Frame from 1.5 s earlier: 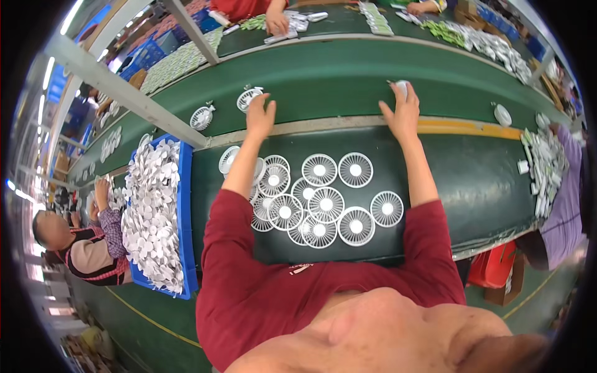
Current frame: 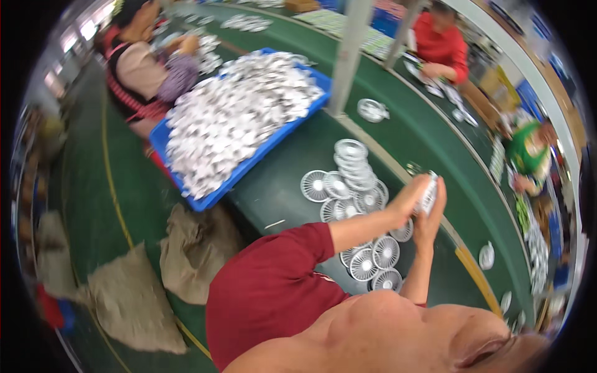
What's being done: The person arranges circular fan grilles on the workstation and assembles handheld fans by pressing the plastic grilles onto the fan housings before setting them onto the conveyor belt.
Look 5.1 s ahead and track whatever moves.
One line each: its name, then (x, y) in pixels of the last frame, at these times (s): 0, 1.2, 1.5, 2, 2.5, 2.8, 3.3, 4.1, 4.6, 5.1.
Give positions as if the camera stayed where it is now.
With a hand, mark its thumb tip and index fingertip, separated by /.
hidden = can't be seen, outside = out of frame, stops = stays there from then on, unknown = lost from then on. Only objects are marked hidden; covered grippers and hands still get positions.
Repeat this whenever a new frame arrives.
white fan housing: (427, 194) (464, 223) stops
white fan housing: (372, 110) (387, 124) (399, 142) (418, 166) (426, 200) (422, 197) (429, 190) (451, 208) (464, 229) (464, 229)
white fan housing: hidden (314, 75) (314, 75) (314, 75) (314, 75) (314, 75) (314, 75) (314, 75) (365, 106) (400, 115)
round white fan grille: (401, 228) (401, 223) (404, 224) (424, 212) (431, 203) (424, 198) (432, 192) (453, 209) (467, 228) (467, 228)
round white fan grille: (351, 149) (351, 149) (351, 149) (351, 149) (351, 149) (351, 149) (351, 149) (351, 149) (353, 152) (366, 164)
left hand: (418, 175)/(428, 177) (387, 131)/(380, 118) (387, 138)/(386, 131) (411, 176)/(415, 162) (418, 184)/(426, 186) (421, 177)/(431, 188) (428, 202)/(426, 181) (370, 112)/(378, 98) (351, 98)/(351, 95) (371, 100)/(376, 102)
right hand: (413, 206)/(434, 179) (395, 240)/(406, 221) (401, 236)/(410, 221) (443, 215)/(429, 209) (434, 205)/(440, 191) (408, 206)/(434, 181) (438, 201)/(419, 188) (444, 206)/(458, 198) (332, 175)/(339, 156) (358, 172)/(360, 163)

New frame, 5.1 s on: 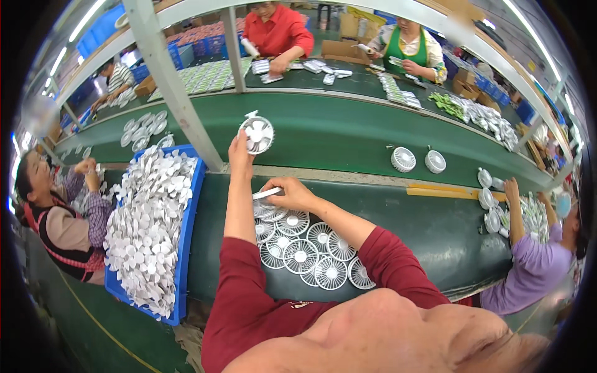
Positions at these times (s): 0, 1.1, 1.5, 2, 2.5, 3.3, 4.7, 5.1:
white fan housing: (256, 135) (327, 161) (335, 159) (435, 169) stops
round white fan grille: (267, 193) (314, 159) (332, 157) (436, 168) stops
round white fan grille: (392, 253) (392, 253) (392, 253) (392, 253) (392, 253) (377, 232) (382, 233) (386, 238)
round white fan grille: hidden hidden (341, 244) (341, 244) (330, 210) (324, 184) stops
left hand: (240, 132)/(247, 129) (289, 161)/(292, 151) (309, 163)/(303, 151) (308, 159)/(307, 148) (314, 236)/(313, 218) (338, 227)/(330, 204) (243, 206)/(241, 186) (254, 197)/(254, 187)
right hand: (268, 201)/(265, 192) (301, 165)/(299, 147) (319, 148)/(323, 140) (346, 273)/(348, 240) (332, 230)/(334, 211) (366, 227)/(373, 211) (368, 226)/(372, 215) (362, 226)/(368, 215)

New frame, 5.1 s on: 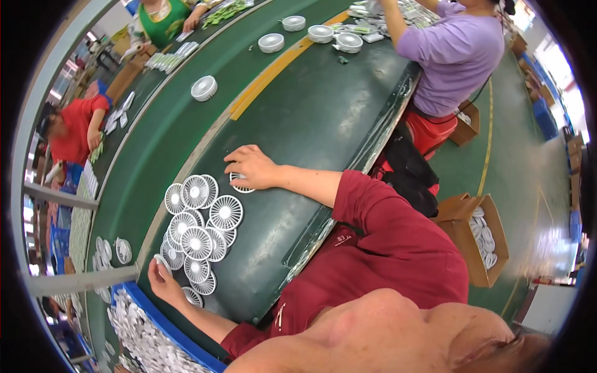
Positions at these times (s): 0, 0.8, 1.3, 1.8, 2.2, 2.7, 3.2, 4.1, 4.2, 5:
white fan housing: (123, 250) (123, 250) (123, 250) (123, 250) (123, 250) (132, 225) (139, 211) (151, 217) (150, 214) (151, 167)
round white fan grille: (243, 179) (230, 190) (230, 190) (230, 190) (230, 190) (230, 190) (222, 185) (141, 218) (146, 213) (149, 165)
left hand: (159, 265)/(153, 258) outside outside outside outside (117, 308)/(122, 338) (130, 216)/(123, 220) (137, 214)/(151, 193) (138, 211)/(147, 191) (163, 190)/(145, 187)
right hand: (233, 185)/(228, 172) (236, 179)/(228, 169) (238, 175)/(229, 166) (241, 172)/(231, 163) unknown

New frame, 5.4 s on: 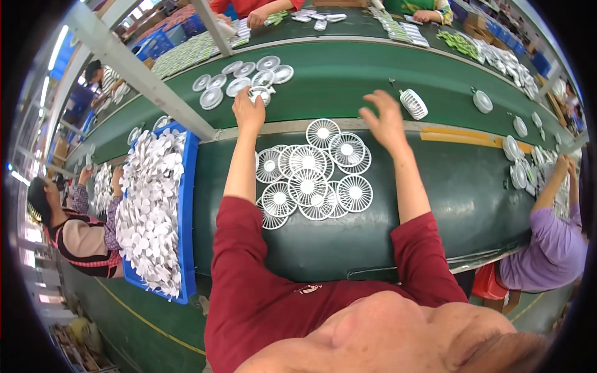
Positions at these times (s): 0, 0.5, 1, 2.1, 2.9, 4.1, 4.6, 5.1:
white fan housing: (259, 95) (275, 104) (275, 111) (315, 125) (364, 95) (441, 94) stops
round white fan grille: (323, 133) (321, 137) (324, 130) (324, 125) (365, 93) (441, 92) stops
bunch of white fan grilles: (235, 79) (235, 79) (235, 79) (235, 79) (235, 79) (289, 73) (311, 74) (318, 121)
left hand: (255, 99)/(244, 88) (263, 100)/(255, 103) (248, 109)/(265, 99) (299, 116)/(305, 104) (328, 128)/(305, 108) (281, 97)/(267, 77) (311, 79)/(300, 67) (304, 116)/(306, 116)
right hand: (360, 114)/(365, 97) (322, 150)/(325, 127) (330, 132)/(334, 130) (314, 144)/(318, 103) (362, 109)/(373, 92) (329, 82)/(332, 59) (335, 75)/(335, 64) (320, 110)/(315, 111)

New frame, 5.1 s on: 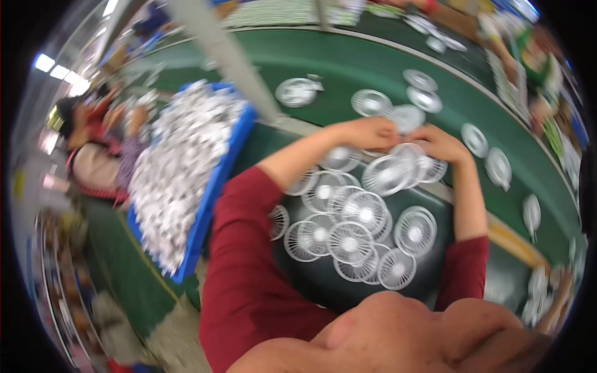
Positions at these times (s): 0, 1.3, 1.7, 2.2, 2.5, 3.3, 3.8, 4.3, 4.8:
white fan housing: (297, 92) (297, 92) (318, 106) (349, 118) (360, 134) (390, 187) (402, 212) (405, 214) (422, 254)
round white fan grille: (475, 140) (475, 140) (471, 157) (444, 174) (418, 189) (405, 209) (422, 245) (421, 241) (435, 278)
bunch of white fan grilles: (401, 163) (428, 223) stops
left hand: (388, 148)/(389, 148) (380, 188)/(395, 178) (329, 97)/(328, 91) (352, 111)/(363, 107) (336, 130)/(364, 124) (373, 157)/(395, 154) (398, 210)/(395, 175) (381, 164)/(389, 145) (388, 172)/(396, 152)
right hand: (408, 150)/(401, 147) (458, 189)/(455, 170) (465, 167)/(474, 154) (447, 191)/(446, 174) (420, 197)/(420, 178) (374, 214)/(404, 173) (417, 207)/(400, 167) (382, 209)/(413, 166) (380, 218)/(418, 177)

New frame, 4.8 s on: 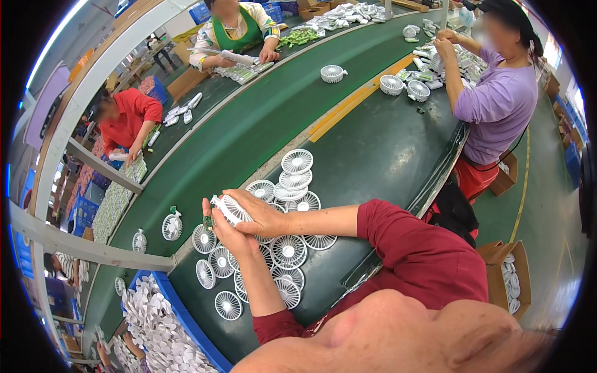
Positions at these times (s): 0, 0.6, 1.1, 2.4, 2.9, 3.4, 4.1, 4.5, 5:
white fan housing: (231, 212) (217, 205) (252, 146) stops
white fan housing: (172, 227) (172, 227) (183, 211) (250, 190) (251, 170) (280, 113) (292, 110) stops
white fan housing: (139, 242) (139, 242) (139, 242) (139, 242) (139, 242) (139, 242) (166, 204) (187, 200) (216, 205)
round white fan grille: (235, 209) (219, 200) (251, 145) stops
round white fan grille: (298, 161) (298, 161) (299, 159) (253, 184) (254, 164) (279, 112) (291, 108) stops
round white fan grille: hidden hidden (255, 192) (255, 192) (255, 192) (255, 192) (255, 192) (254, 191) (239, 175)
left hand: (210, 210)/(206, 199) (225, 200)/(208, 195) (180, 208)/(168, 204) (220, 192)/(233, 177) (236, 191)/(216, 186) (231, 177)/(214, 172) (169, 206)/(154, 210) (182, 212)/(181, 210) (199, 209)/(202, 198)
right hand: (234, 228)/(226, 191) (239, 189)/(233, 164) (294, 159)/(282, 139) (247, 203)/(229, 182) (251, 191)/(236, 170) (273, 124)/(271, 106) (271, 196)/(258, 175) (255, 207)/(249, 194) (235, 171)/(229, 160)

